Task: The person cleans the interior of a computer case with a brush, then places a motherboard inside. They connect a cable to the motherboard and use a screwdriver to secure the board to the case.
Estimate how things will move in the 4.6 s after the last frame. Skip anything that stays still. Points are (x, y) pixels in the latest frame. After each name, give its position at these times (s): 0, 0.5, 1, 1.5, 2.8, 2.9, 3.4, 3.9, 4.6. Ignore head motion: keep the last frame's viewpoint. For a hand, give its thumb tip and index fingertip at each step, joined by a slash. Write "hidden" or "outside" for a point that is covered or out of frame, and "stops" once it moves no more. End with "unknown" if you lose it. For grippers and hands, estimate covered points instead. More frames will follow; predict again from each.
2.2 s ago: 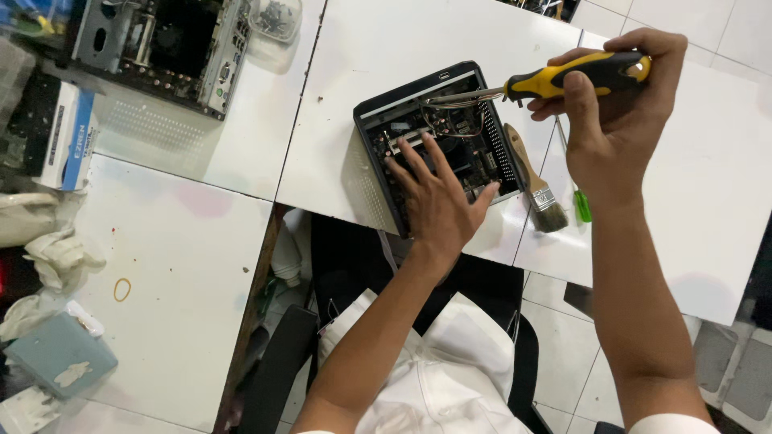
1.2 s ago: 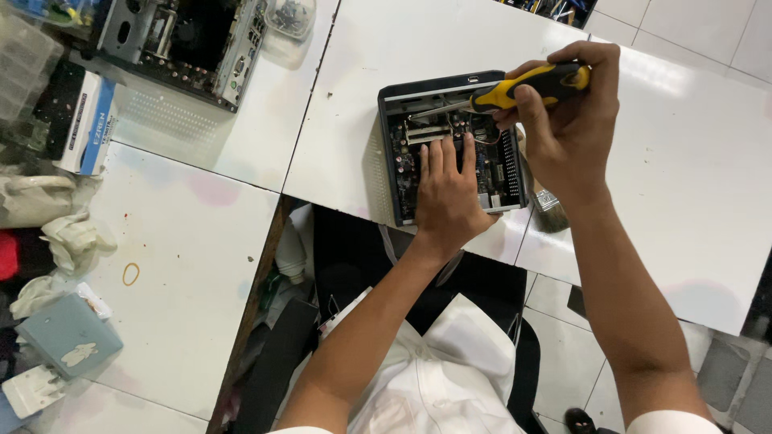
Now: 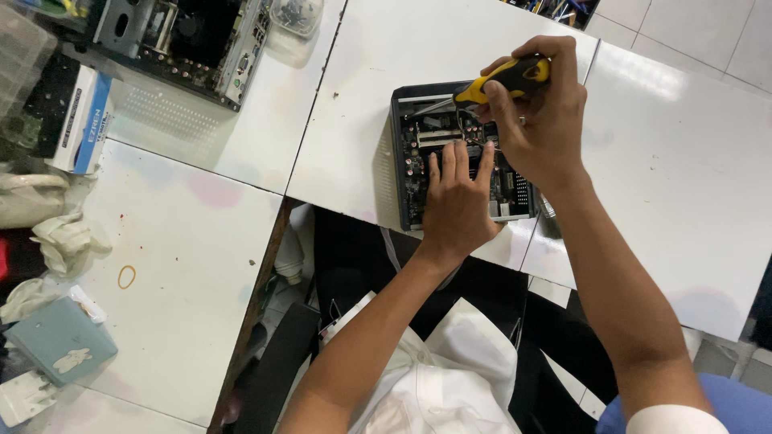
yellow and black screwdriver: (481, 90) (470, 88) (456, 88) (449, 87) (420, 88) (422, 86) hidden hidden hidden
right hand: (486, 81)/(519, 60) (472, 79)/(497, 57) (458, 78)/(481, 59) (449, 83)/(466, 58) (405, 66)/(427, 63) (421, 88)/(410, 66) (404, 81)/(411, 60) (407, 80)/(418, 52) (408, 84)/(409, 87)

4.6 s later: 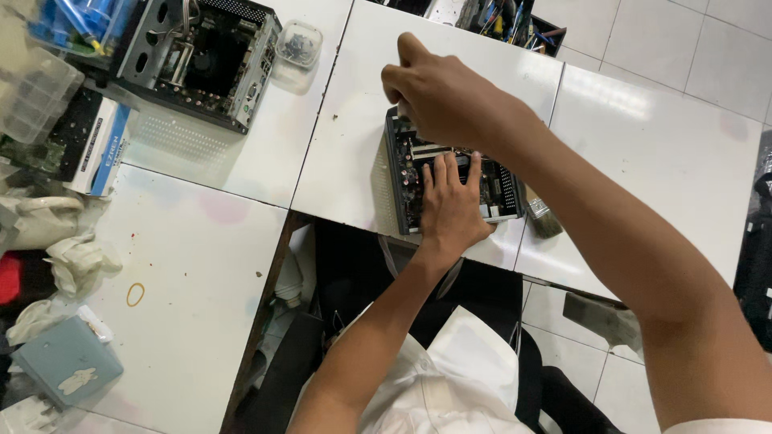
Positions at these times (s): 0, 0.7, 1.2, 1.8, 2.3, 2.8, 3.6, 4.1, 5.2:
small black open computer case with motherboard: (455, 166) (454, 167) (456, 164) (456, 161) (454, 164) (454, 164) (453, 165) (450, 164) (429, 158)
right hand: (401, 100)/(403, 103) (400, 105)/(405, 91) (413, 99)/(406, 82) (426, 109)/(415, 88) (395, 97)/(404, 76) (397, 80)/(419, 81) (440, 100)/(417, 79) (390, 87)/(413, 86) (413, 114)/(406, 96)

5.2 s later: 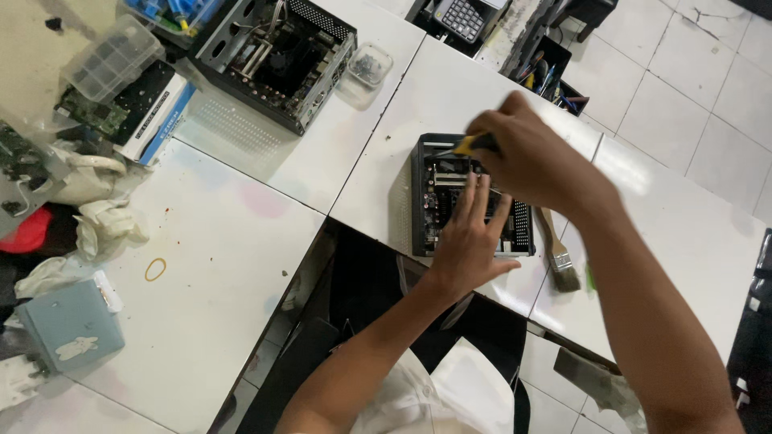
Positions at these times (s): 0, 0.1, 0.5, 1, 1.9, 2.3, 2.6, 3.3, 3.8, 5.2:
yellow and black screwdriver: (470, 145) (516, 152) (571, 226) (583, 256) (600, 292) (609, 284) (570, 266) (556, 246) (511, 226) (455, 231)
small metal screw: (388, 137) (388, 137) hidden hidden (485, 248) (478, 243) (464, 234) (466, 212) hidden hidden
left hand: (518, 264)/(509, 196) (486, 233)/(481, 218) (391, 146)/(390, 134) (407, 150)/(406, 135) (484, 254)/(483, 222) (476, 244)/(482, 218) (462, 241)/(461, 205) (465, 212)/(456, 180) (478, 285)/(484, 281) (481, 287)/(477, 288)
right hand: (480, 155)/(474, 137) (534, 168)/(523, 140) (602, 247)/(599, 233) (620, 271)/(634, 262) (654, 324)/(680, 309) (646, 307)/(684, 282) (627, 277)/(633, 268) (605, 253)/(607, 252) (530, 224)/(544, 210) (451, 241)/(453, 220)

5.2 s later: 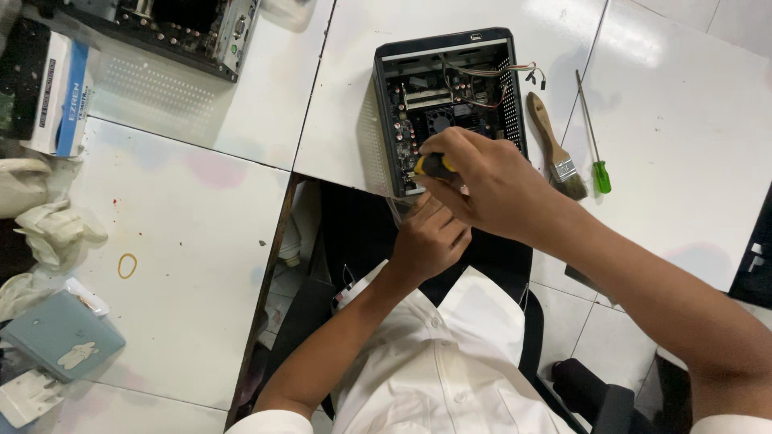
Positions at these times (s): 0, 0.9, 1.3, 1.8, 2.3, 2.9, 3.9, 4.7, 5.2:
yellow and black screwdriver: (428, 166) (413, 169) (411, 164) (417, 173) (417, 167) (417, 161) (417, 175) hidden hidden
small black open computer case with motherboard: (448, 112) (450, 115) (449, 118) (449, 115) (451, 117) (451, 117) (451, 116) (456, 126) (462, 125)
left hand: (475, 218)/(470, 219) (413, 168)/(408, 158) (420, 169)/(405, 123) (424, 172)/(419, 140) (428, 174)/(421, 104) (417, 170)/(413, 131) (417, 174)/(416, 119) (416, 174)/(414, 130) (416, 172)/(421, 146)
right hand: (426, 178)/(424, 153) (408, 179)/(403, 155) (396, 176)/(422, 156) (414, 179)/(406, 156) (424, 166)/(427, 151) (426, 167)/(417, 142) (440, 182)/(405, 156) (420, 179)/(420, 156) (422, 184)/(422, 163)

